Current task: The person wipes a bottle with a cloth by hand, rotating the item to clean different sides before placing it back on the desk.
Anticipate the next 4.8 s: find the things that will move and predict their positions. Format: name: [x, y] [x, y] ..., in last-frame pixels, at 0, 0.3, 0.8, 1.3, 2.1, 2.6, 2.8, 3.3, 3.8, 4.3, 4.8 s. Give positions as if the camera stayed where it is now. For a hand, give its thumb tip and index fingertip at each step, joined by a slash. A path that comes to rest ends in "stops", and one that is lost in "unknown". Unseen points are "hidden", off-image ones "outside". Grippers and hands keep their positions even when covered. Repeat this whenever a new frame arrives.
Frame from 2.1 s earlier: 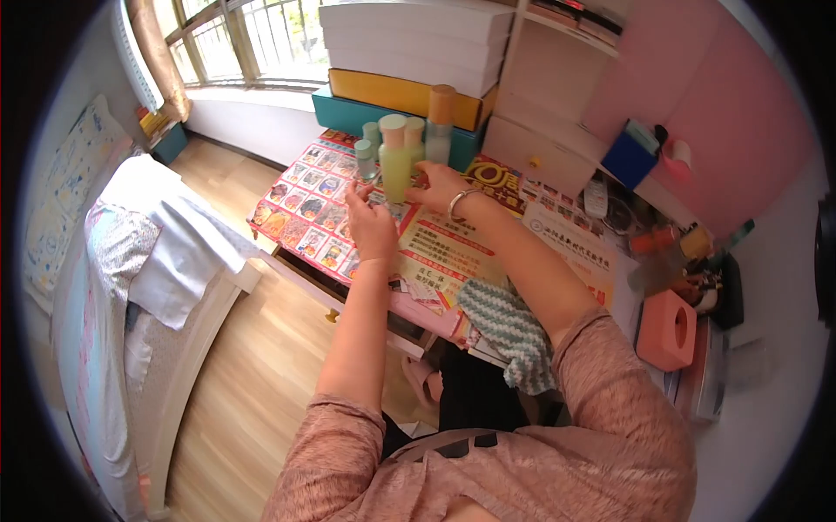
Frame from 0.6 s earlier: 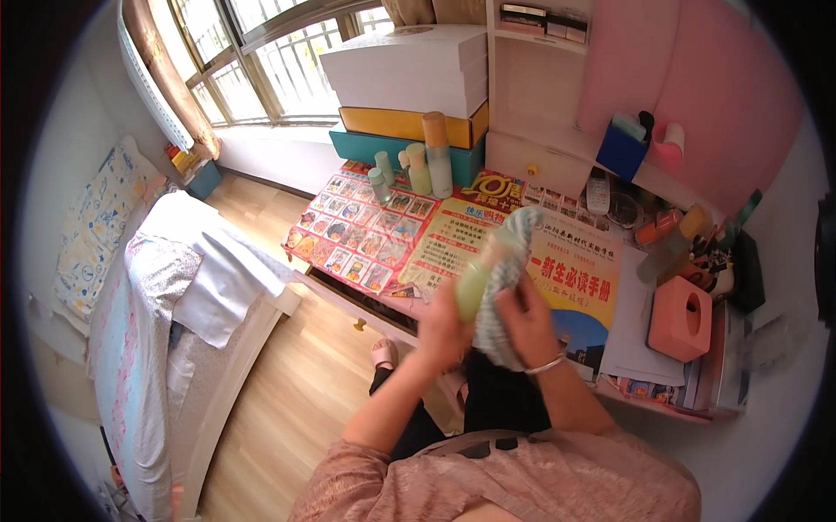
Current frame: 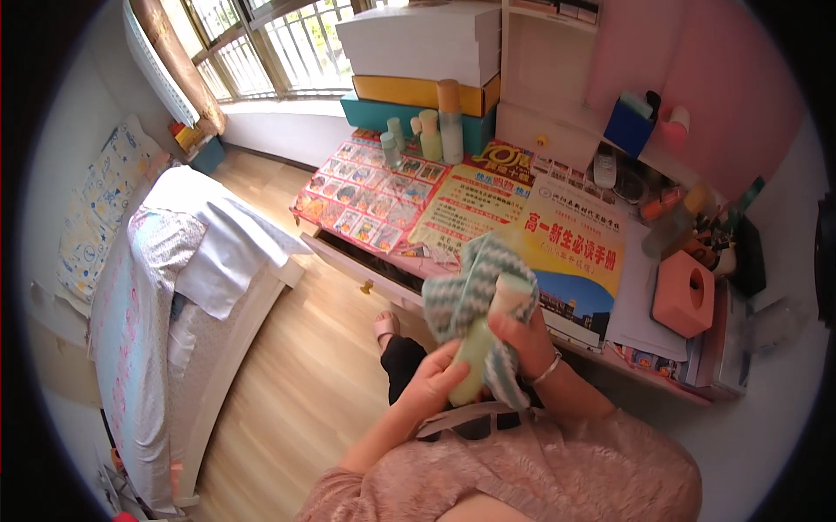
tall light green bottle: [481, 342] [462, 390] [444, 338] [445, 300] [419, 196] stops
green and white striped cloth: [470, 300] [434, 349] [482, 313] [491, 286] [492, 238] [536, 218] [523, 249] [509, 263] [538, 275] [572, 154] [547, 279]
left hand: [466, 365]/[478, 346] [433, 389]/[494, 384] [460, 375]/[441, 349] [461, 337]/[454, 302] [437, 218]/[413, 202] [491, 213]/[495, 196] [457, 251]/[469, 239] [482, 314]/[488, 306] [478, 262]/[477, 242] [512, 132]/[493, 115] [483, 282]/[479, 271]
right hand: [490, 317]/[486, 298] [474, 378]/[442, 331] [477, 322]/[464, 314] [523, 244]/[480, 243] [521, 195]/[485, 198] [555, 258]/[548, 216] [583, 271]/[573, 253] [571, 281]/[566, 271] [595, 238]/[590, 237] [675, 149]/[669, 139] [613, 298]/[608, 298]

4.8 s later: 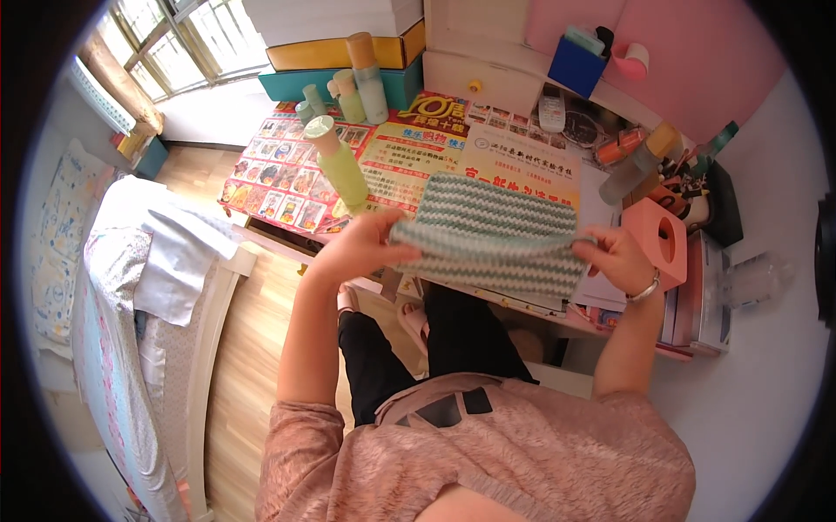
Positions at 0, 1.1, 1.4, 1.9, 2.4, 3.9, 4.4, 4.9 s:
tall light green bottle: [340, 166] [340, 166] [340, 166] [419, 207] [413, 304] [386, 299] [364, 354] [379, 346]
green and white striped cloth: [494, 239] [474, 213] [508, 214] [404, 224] [391, 318] [383, 328] [343, 351] [436, 359]
left hand: [418, 251]/[414, 238] [523, 263]/[520, 241] [371, 194]/[335, 181] [427, 255]/[413, 221] [443, 358]/[428, 310] [349, 324]/[335, 301] [400, 353]/[353, 329] [408, 363]/[352, 319]
right hand: [572, 256]/[566, 255] [548, 216]/[521, 201] [526, 196]/[501, 184] [407, 207]/[413, 185] [407, 302]/[401, 286] [395, 345]/[388, 301] [366, 353]/[363, 333] [393, 319]/[383, 323]

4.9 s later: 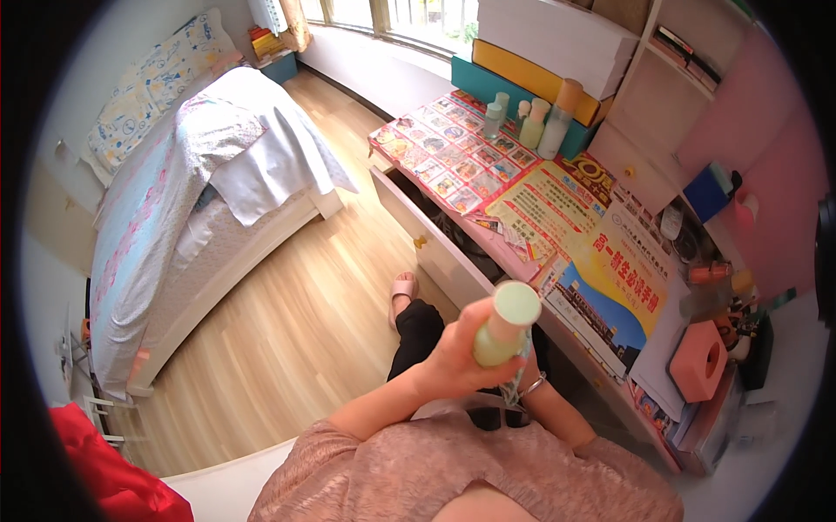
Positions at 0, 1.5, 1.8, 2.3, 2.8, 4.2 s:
tall light green bottle: [500, 335] [523, 324] [511, 341] [523, 309] [526, 322] [479, 368]
green and white striped cloth: [517, 372] [501, 297] [480, 324] [499, 319] [487, 340] [495, 328]
left hand: [516, 361]/[503, 301] [504, 359]/[502, 311] [489, 368]/[517, 354] [501, 357]/[497, 319] [493, 367]/[505, 333] [513, 367]/[493, 329]
right hand: [501, 321]/[488, 321] [512, 318]/[517, 296] [518, 332]/[513, 298] [504, 316]/[510, 299] [497, 363]/[501, 306] [500, 329]/[473, 326]

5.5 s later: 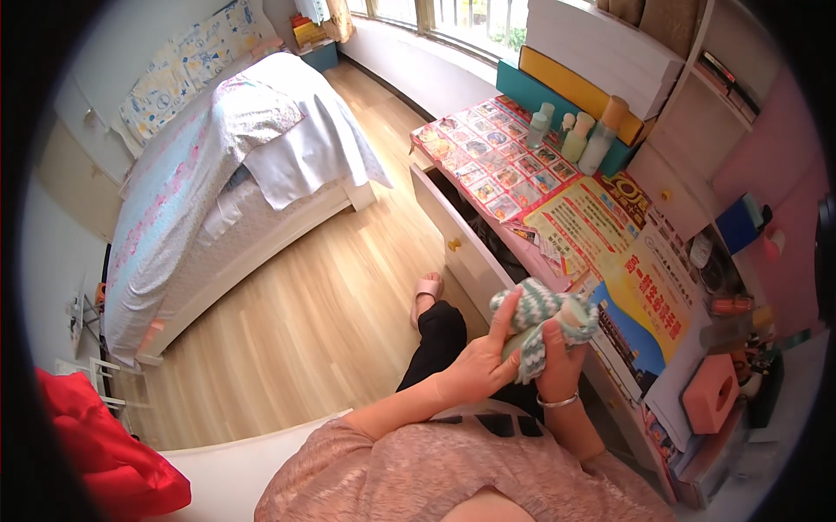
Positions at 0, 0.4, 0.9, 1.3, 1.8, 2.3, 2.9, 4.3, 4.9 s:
tall light green bottle: [536, 338] [525, 358] [512, 362] [507, 358] [518, 326] [541, 334] [523, 328] [504, 345] [514, 340]
green and white striped cloth: [542, 320] [555, 333] [545, 317] [544, 328] [518, 304] [535, 310] [501, 327] [518, 376] [508, 318]
left hand: [524, 351]/[513, 290] [518, 350]/[529, 306] [509, 380]/[512, 312] [513, 368]/[516, 307] [513, 353]/[495, 301] [513, 358]/[503, 307] [493, 330]/[464, 308] [527, 363]/[502, 314] [508, 369]/[501, 290]
right hand: [542, 324]/[550, 302] [607, 343]/[564, 305] [537, 340]/[543, 327] [556, 327]/[554, 318] [549, 325]/[544, 302] [581, 320]/[564, 291] [515, 365]/[520, 320] [510, 323]/[493, 332] [512, 347]/[511, 316]

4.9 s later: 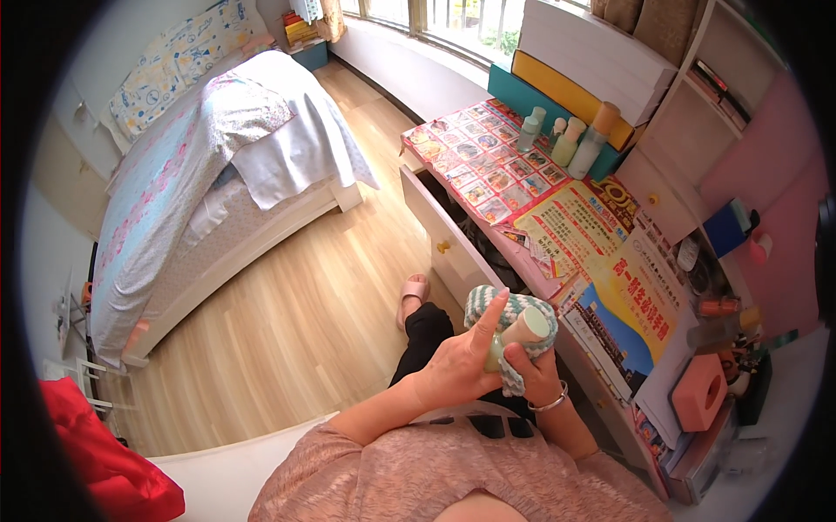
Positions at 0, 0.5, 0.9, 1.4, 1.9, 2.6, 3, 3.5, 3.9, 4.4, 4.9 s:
tall light green bottle: [509, 342] [505, 351] [487, 381] [497, 370] [504, 381] [523, 365] [526, 322] [527, 327] [520, 335] [499, 355] [497, 355]
green and white striped cloth: [503, 320] [535, 332] [510, 329] [519, 319] [527, 328] [537, 321] [513, 322] [499, 346] [513, 367] [526, 368] [498, 314]
left hand: [502, 370]/[497, 291] [504, 381]/[504, 296] [495, 407]/[511, 348] [503, 382]/[502, 318] [510, 409]/[507, 317] [509, 386]/[504, 306] [503, 372]/[507, 307] [485, 337]/[494, 293] [499, 335]/[498, 302] [516, 381]/[513, 317] [519, 368]/[501, 322]
right hand: [508, 349]/[506, 318] [539, 351]/[527, 315] [502, 361]/[512, 337] [530, 336]/[520, 319] [565, 338]/[527, 315] [565, 336]/[555, 301] [531, 324]/[538, 298] [504, 362]/[514, 313] [494, 371]/[508, 327] [537, 354]/[481, 323] [509, 321]/[478, 325]

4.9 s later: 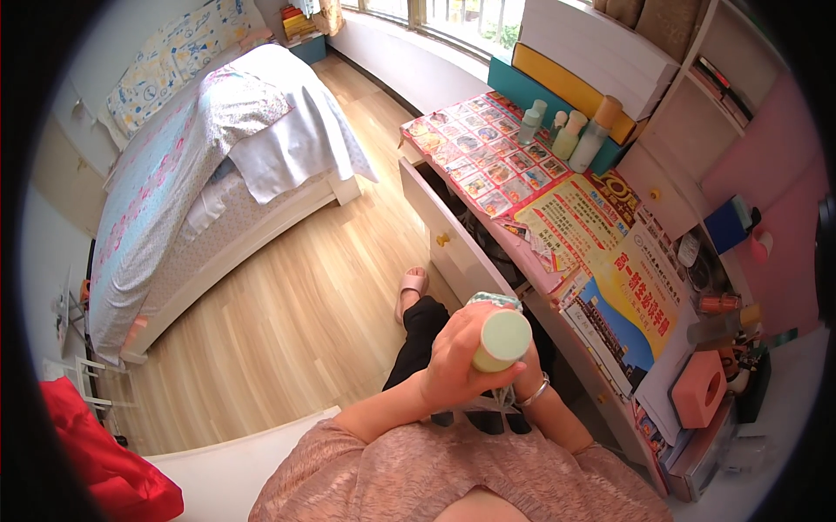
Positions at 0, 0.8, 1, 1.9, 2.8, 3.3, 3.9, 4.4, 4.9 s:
tall light green bottle: [498, 350] [491, 371] [495, 364] [472, 327] [500, 328] [584, 281] [624, 162] [614, 161] [617, 161]
green and white striped cloth: [499, 308] [499, 312] [519, 317] [502, 346] [534, 307] [603, 270] [627, 185] [623, 185] [629, 181]
left hand: [520, 363]/[502, 317] [499, 388]/[508, 340] [507, 396]/[502, 331] [478, 358]/[472, 303] [506, 344]/[500, 298] [568, 291]/[583, 253] [603, 177]/[612, 147] [590, 163]/[580, 142] [590, 160]/[572, 138]
right hand: [510, 315]/[479, 319] [516, 339]/[515, 318] [560, 318]/[529, 306] [491, 351]/[477, 323] [529, 335]/[525, 309] [576, 293]/[596, 263] [620, 159]/[629, 155] [618, 153]/[627, 152] [639, 151]/[635, 167]

